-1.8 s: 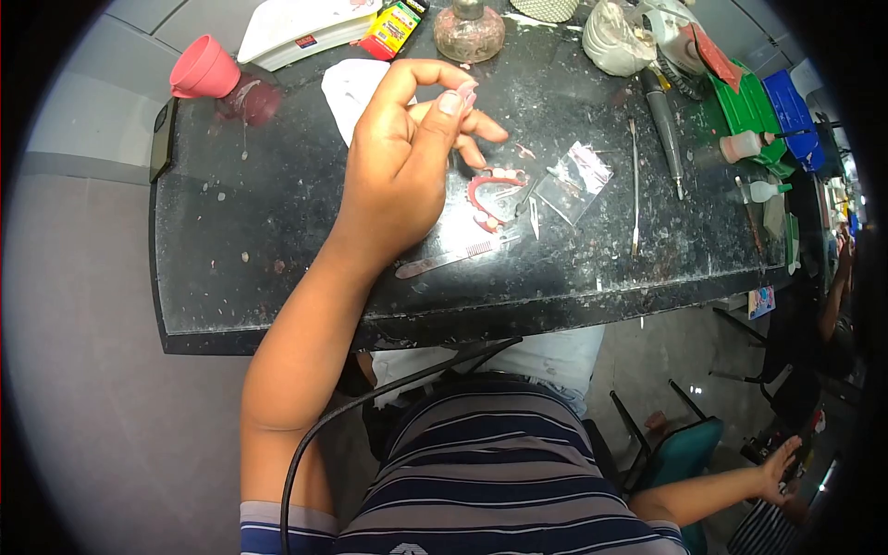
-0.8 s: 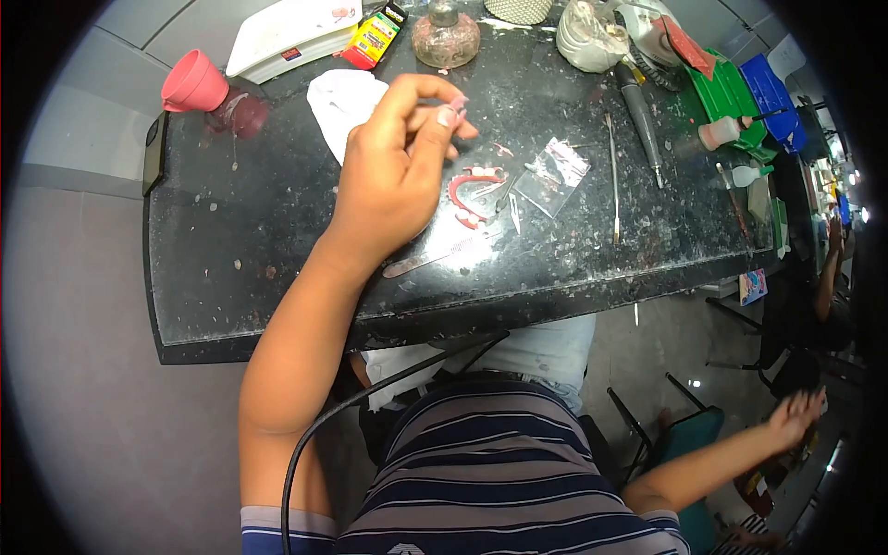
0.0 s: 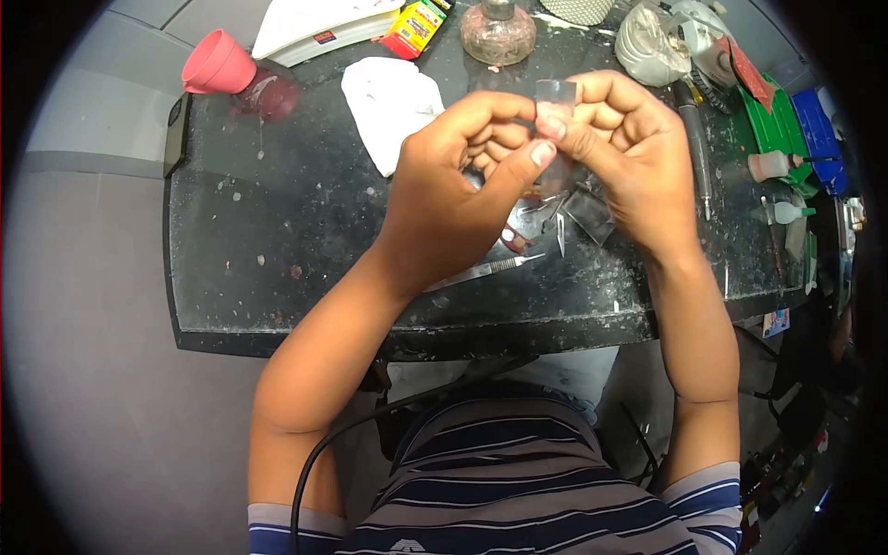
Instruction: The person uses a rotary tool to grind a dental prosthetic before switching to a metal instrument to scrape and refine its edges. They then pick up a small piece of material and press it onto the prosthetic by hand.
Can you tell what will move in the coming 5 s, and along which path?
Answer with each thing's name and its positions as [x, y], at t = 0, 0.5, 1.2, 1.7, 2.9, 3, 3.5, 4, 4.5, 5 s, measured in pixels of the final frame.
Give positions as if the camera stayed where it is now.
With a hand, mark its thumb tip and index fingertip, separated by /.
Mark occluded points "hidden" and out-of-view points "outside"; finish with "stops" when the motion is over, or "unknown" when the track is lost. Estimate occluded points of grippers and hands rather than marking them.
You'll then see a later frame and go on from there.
foil blade packet: [555, 118] [523, 127] [514, 117] [520, 104] [517, 88] [518, 88] [523, 96] [530, 96] [527, 93] [539, 81]
light blue face mask: hidden hidden hidden hidden hidden hidden [398, 544] outside [198, 244] [212, 68]
left hand: [544, 158]/[543, 124] [517, 141]/[513, 106] [507, 133]/[499, 102] [546, 166]/[547, 154] [530, 151]/[528, 148] [533, 152]/[531, 149] [526, 143]/[525, 145] [532, 142]/[527, 144] [527, 141]/[521, 142] [534, 186]/[519, 134]
right hand: [551, 119]/[548, 104] [571, 128]/[577, 68] [548, 181]/[547, 162] [562, 158]/[568, 146] unknown

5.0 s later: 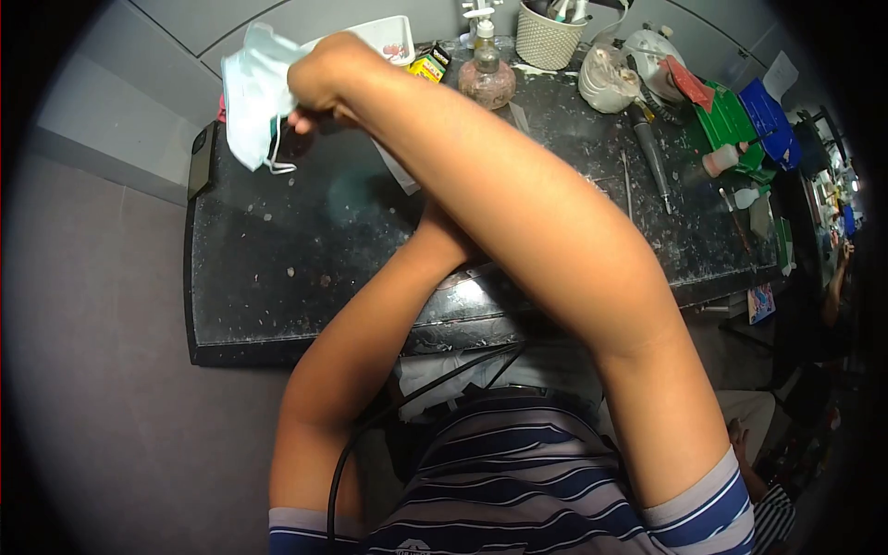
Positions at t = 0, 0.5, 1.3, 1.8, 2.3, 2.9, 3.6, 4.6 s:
foil blade packet: [519, 118] [522, 125] [530, 141] [529, 133] [524, 151] [515, 142] [497, 128] [497, 128]
scalpel blade: hidden hidden hidden hidden [525, 146] [569, 128] hidden hidden
light blue face mask: [261, 97] [253, 217] stops
left hand: [521, 199]/[507, 160] [495, 160]/[495, 138] [513, 157]/[518, 161] [501, 150]/[505, 150] [506, 159]/[506, 160] [504, 170]/[496, 158] [492, 164]/[473, 127] [498, 264]/[494, 258]
right hand: [305, 95]/[296, 106] [368, 147]/[375, 113] [539, 134]/[536, 137] [546, 118]/[543, 118] [534, 147]/[536, 144] [583, 118]/[577, 117] [619, 95]/[597, 85] [571, 107]/[554, 112]

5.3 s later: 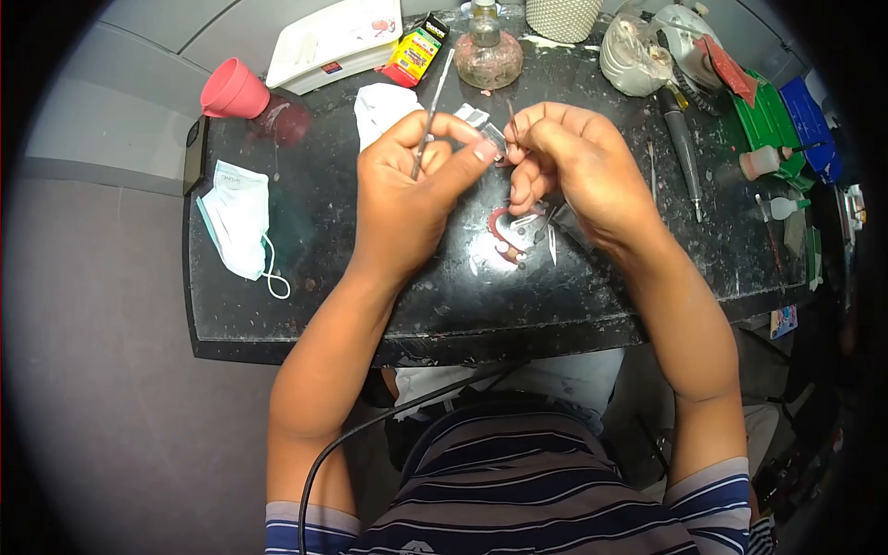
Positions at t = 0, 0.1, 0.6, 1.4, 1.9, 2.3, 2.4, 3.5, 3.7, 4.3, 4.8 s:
scalpel blade: [512, 117] [510, 117] [499, 120] [547, 92] [545, 101] [547, 93] [558, 92] [605, 49] [598, 53] [576, 67] [558, 79]
metal scalpel handle: [433, 111] [449, 120] [446, 118] [505, 140] [505, 142] [505, 137] [512, 139] [697, 67] [684, 64] [672, 78] [661, 91]
white cloth: [386, 111] [386, 111] [386, 111] [386, 111] [386, 111] [386, 111] [386, 111] [392, 101] [388, 129] stops
left hand: [486, 149]/[477, 143] [503, 162]/[493, 150] [490, 138]/[487, 140] [501, 149]/[511, 176] [504, 150]/[509, 178] [503, 150]/[509, 175] [505, 148]/[515, 172] [416, 142]/[422, 133] [454, 166]/[462, 154] [506, 169]/[519, 158] [501, 150]/[513, 139]
right hand: [521, 124]/[512, 145] [517, 125]/[504, 142] [505, 134]/[497, 133] [575, 80]/[560, 85] [572, 85]/[557, 95] [554, 90]/[537, 100] [533, 104]/[519, 112] [654, 57]/[618, 42] [658, 56]/[617, 47] [645, 59]/[593, 58] [620, 70]/[574, 67]

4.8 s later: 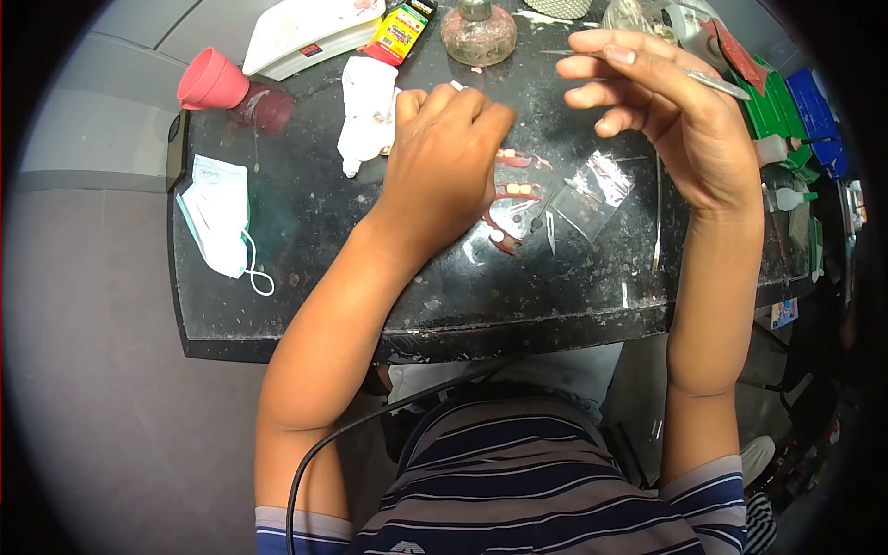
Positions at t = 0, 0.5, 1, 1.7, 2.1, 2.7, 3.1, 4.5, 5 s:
pink partial denture with clasp: [512, 158] [520, 130] [521, 137] [504, 123] [503, 111] [510, 116] [508, 120] [484, 103] [450, 114]
scalpel blade: [558, 53] [552, 53] [518, 45] hidden hidden hidden hidden [515, 35] [475, 59]
metal scalpel handle: [673, 69] [668, 77] [650, 114] [638, 118] [623, 128] [640, 115] [636, 105] [656, 124] [618, 149]
left hand: [494, 131]/[507, 119] [514, 144]/[518, 131] [511, 137]/[503, 84] [461, 114]/[480, 98] [492, 131]/[490, 102] [490, 127]/[498, 116] [495, 134]/[499, 123] [459, 112]/[477, 104] [414, 105]/[460, 108]
right hand: [629, 44]/[575, 40] [598, 68]/[566, 51] [529, 140]/[524, 39] [539, 116]/[532, 58] [528, 117]/[522, 74] [535, 116]/[529, 46] [537, 115]/[531, 56] [581, 83]/[564, 37] [557, 125]/[539, 58]

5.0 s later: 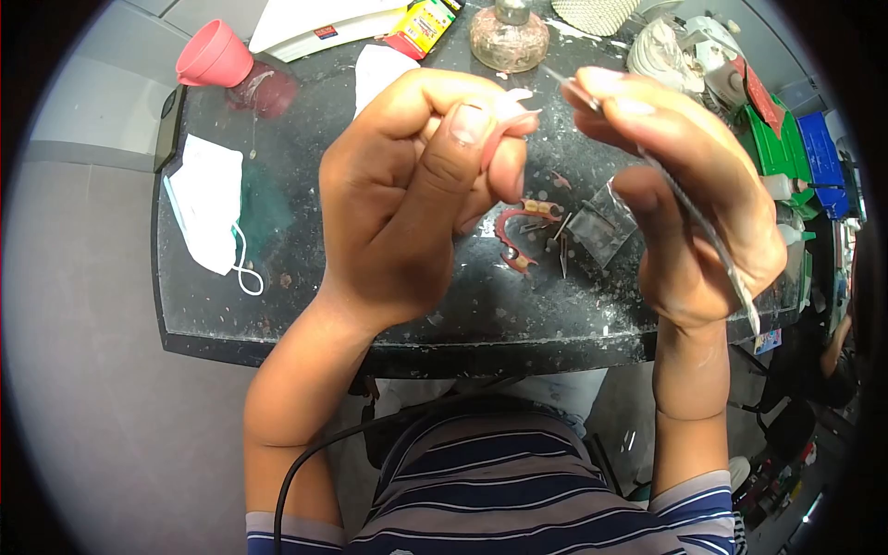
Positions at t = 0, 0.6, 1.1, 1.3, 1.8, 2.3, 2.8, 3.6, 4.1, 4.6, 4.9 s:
pink partial denture with clasp: [508, 129] [499, 135] [497, 136] [494, 135] [504, 117] [538, 132] [532, 130] [527, 123] [522, 133] [521, 143] [519, 147]
scalpel blade: [554, 75] [537, 105] [534, 107] [531, 112] [560, 61] hidden hidden [606, 69] [557, 112] [539, 126] [539, 130]
metal scalpel handle: [687, 205] [673, 218] [675, 219] [677, 218] [664, 166] [673, 255] [660, 270] [722, 187] [700, 158] [676, 145] [664, 142]
left hand: [471, 112]/[512, 121] [476, 116]/[518, 128] [473, 115]/[513, 130] [475, 117]/[508, 127] [478, 118]/[504, 114] [503, 150]/[513, 119] [509, 144]/[514, 123] [489, 136]/[496, 106] [490, 131]/[509, 116] [498, 143]/[516, 130] [500, 148]/[519, 135]
right hand: [632, 168]/[620, 90] [608, 198]/[604, 132] [610, 192]/[597, 130] [601, 190]/[596, 132] [600, 107]/[599, 77] [600, 173]/[611, 141] [589, 178]/[586, 154] [644, 108]/[634, 81] [668, 147]/[624, 111] [647, 148]/[603, 122] [646, 147]/[597, 121]

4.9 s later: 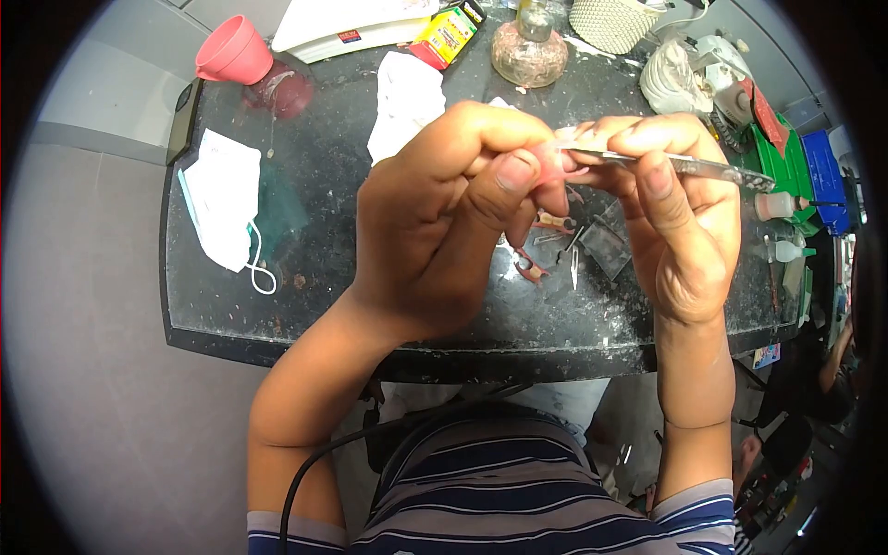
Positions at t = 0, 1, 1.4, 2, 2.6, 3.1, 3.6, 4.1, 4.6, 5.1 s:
pink partial denture with clasp: [549, 164] [557, 176] [566, 183] [580, 199] [568, 158] [550, 135] [544, 168] [545, 168] [547, 172] [556, 179]
scalpel blade: [568, 148] [581, 169] [588, 182] [659, 177] [685, 159] [591, 152] [571, 147] [567, 148] [570, 162] [578, 170]
metal scalpel handle: [680, 165] [682, 160] [674, 152] [709, 138] [762, 154] [715, 231] [690, 188] [679, 183] [668, 181] [645, 163]
left hand: [534, 164]/[548, 152] [536, 171]/[543, 164] [545, 172]/[551, 172] [558, 200]/[558, 169] [538, 186]/[539, 141] [535, 173]/[529, 105] [537, 190]/[543, 128] [535, 194]/[537, 132] [531, 195]/[535, 138] [533, 193]/[540, 146]
right hand: [664, 170]/[620, 143] [657, 152]/[616, 149] [649, 147]/[618, 162] [714, 128]/[672, 149] [747, 144]/[692, 132] [661, 235]/[642, 160] [658, 186]/[624, 150] [651, 183]/[613, 152] [649, 173]/[598, 154] [656, 155]/[605, 153]

